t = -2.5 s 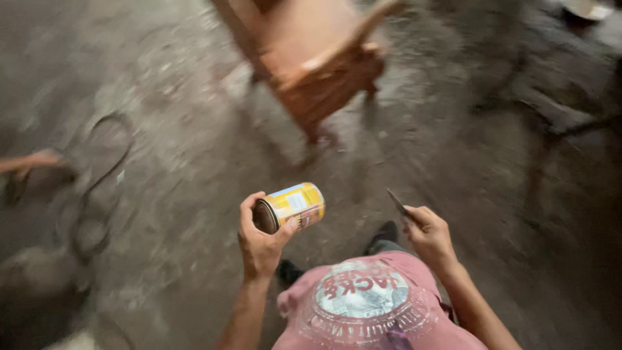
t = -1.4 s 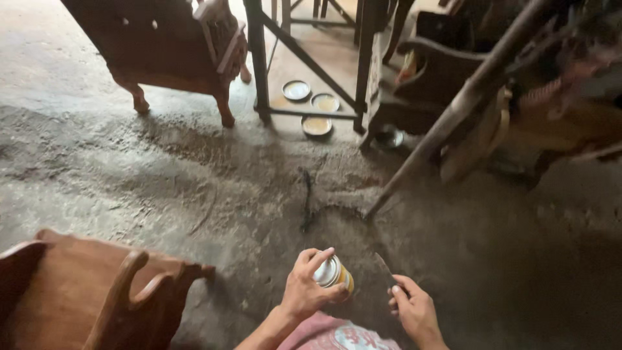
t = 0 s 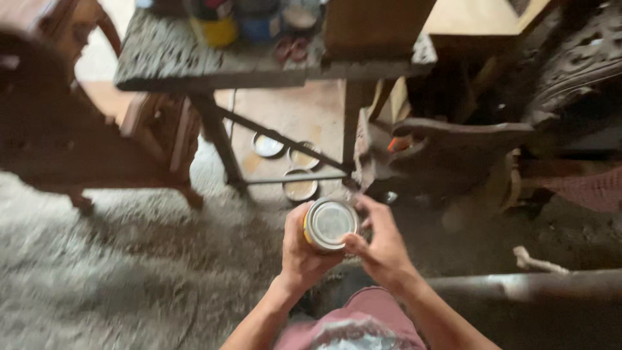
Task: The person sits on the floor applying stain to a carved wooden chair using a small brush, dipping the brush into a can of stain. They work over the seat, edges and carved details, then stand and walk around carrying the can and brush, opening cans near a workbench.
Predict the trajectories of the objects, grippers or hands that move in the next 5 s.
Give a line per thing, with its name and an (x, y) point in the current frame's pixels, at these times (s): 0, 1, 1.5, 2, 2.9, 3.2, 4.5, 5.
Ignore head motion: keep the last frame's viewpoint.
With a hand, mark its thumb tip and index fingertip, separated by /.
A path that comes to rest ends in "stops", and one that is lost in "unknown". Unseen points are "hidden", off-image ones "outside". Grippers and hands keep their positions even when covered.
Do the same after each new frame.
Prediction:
yellow and brown stain can: (328, 226) outside outside outside hidden hidden hidden hidden
small knife: (354, 195) outside hidden hidden outside outside outside outside
yellow, red and black can: (214, 21) (214, 21) (214, 21) (214, 18) (166, 63) (135, 147) outside outside
blue can: (259, 17) (259, 17) (259, 17) (259, 17) (255, 8) (251, 31) outside outside
left hand: (345, 248)/(311, 205) (329, 77)/(315, 53) (269, 60)/(243, 42) (235, 21)/outside (203, 80)/(137, 36) (180, 150)/(100, 132) outside outside
right hand: (344, 239)/(359, 196) (443, 14)/outside (435, 33)/(460, 10) unknown

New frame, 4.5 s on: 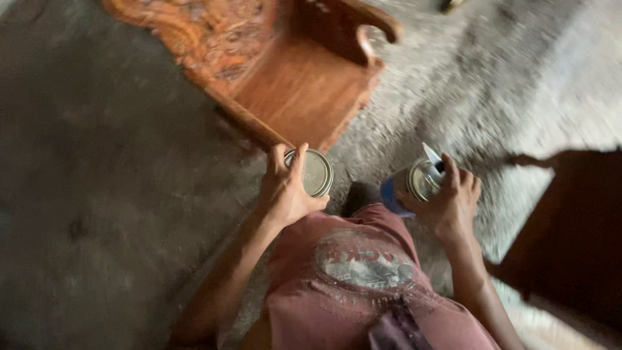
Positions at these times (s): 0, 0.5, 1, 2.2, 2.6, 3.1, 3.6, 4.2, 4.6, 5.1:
small knife: (434, 160) (351, 66) (340, 58) (351, 72) (348, 120) (313, 127) (305, 126) (351, 124) (372, 127) (384, 114)
yellow, red and black can: (308, 174) (318, 114) (326, 91) (337, 92) (328, 97) (328, 97) (328, 97) (328, 97) (332, 97) (336, 101)
blue can: (412, 186) (351, 81) (338, 70) (347, 77) stops
left hand: (324, 197)/(304, 143) (329, 133)/(301, 98) (338, 99)/(315, 75) (339, 77)/(327, 76) (290, 113)/(283, 118) (274, 144)/(271, 143) (270, 148)/(265, 153) (313, 136)/(304, 119) (336, 113)/(325, 86) (340, 97)/(337, 80)
right hand: (402, 197)/(446, 158) (343, 83)/(354, 55) (327, 75)/(338, 41) (346, 84)/(348, 54) (353, 121)/(346, 118) (317, 126)/(316, 125) (312, 130)/(308, 126) (358, 128)/(356, 127) (378, 127)/(378, 128) (391, 112)/(387, 114)

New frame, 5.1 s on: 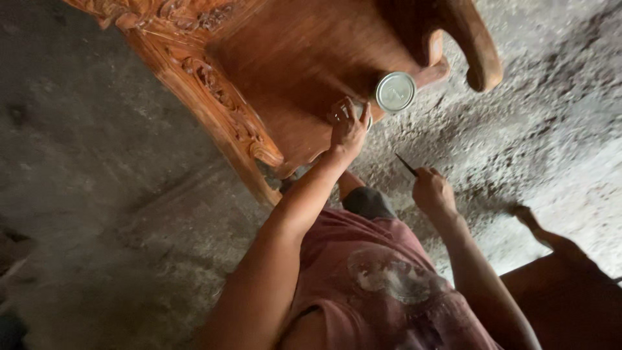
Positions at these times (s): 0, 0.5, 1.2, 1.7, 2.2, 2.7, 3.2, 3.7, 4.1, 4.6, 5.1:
small knife: (408, 166) (342, 128) (78, 241) (26, 292) outside outside outside outside outside outside outside
left hand: (365, 117)/(371, 89) (288, 172)/(280, 179) outside outside outside outside outside outside outside outside (222, 311)/(221, 308)
right hand: (417, 172)/(411, 166) (344, 136)/(347, 132) (85, 236)/(85, 224) (22, 287)/(24, 278) outside outside outside outside outside outside outside

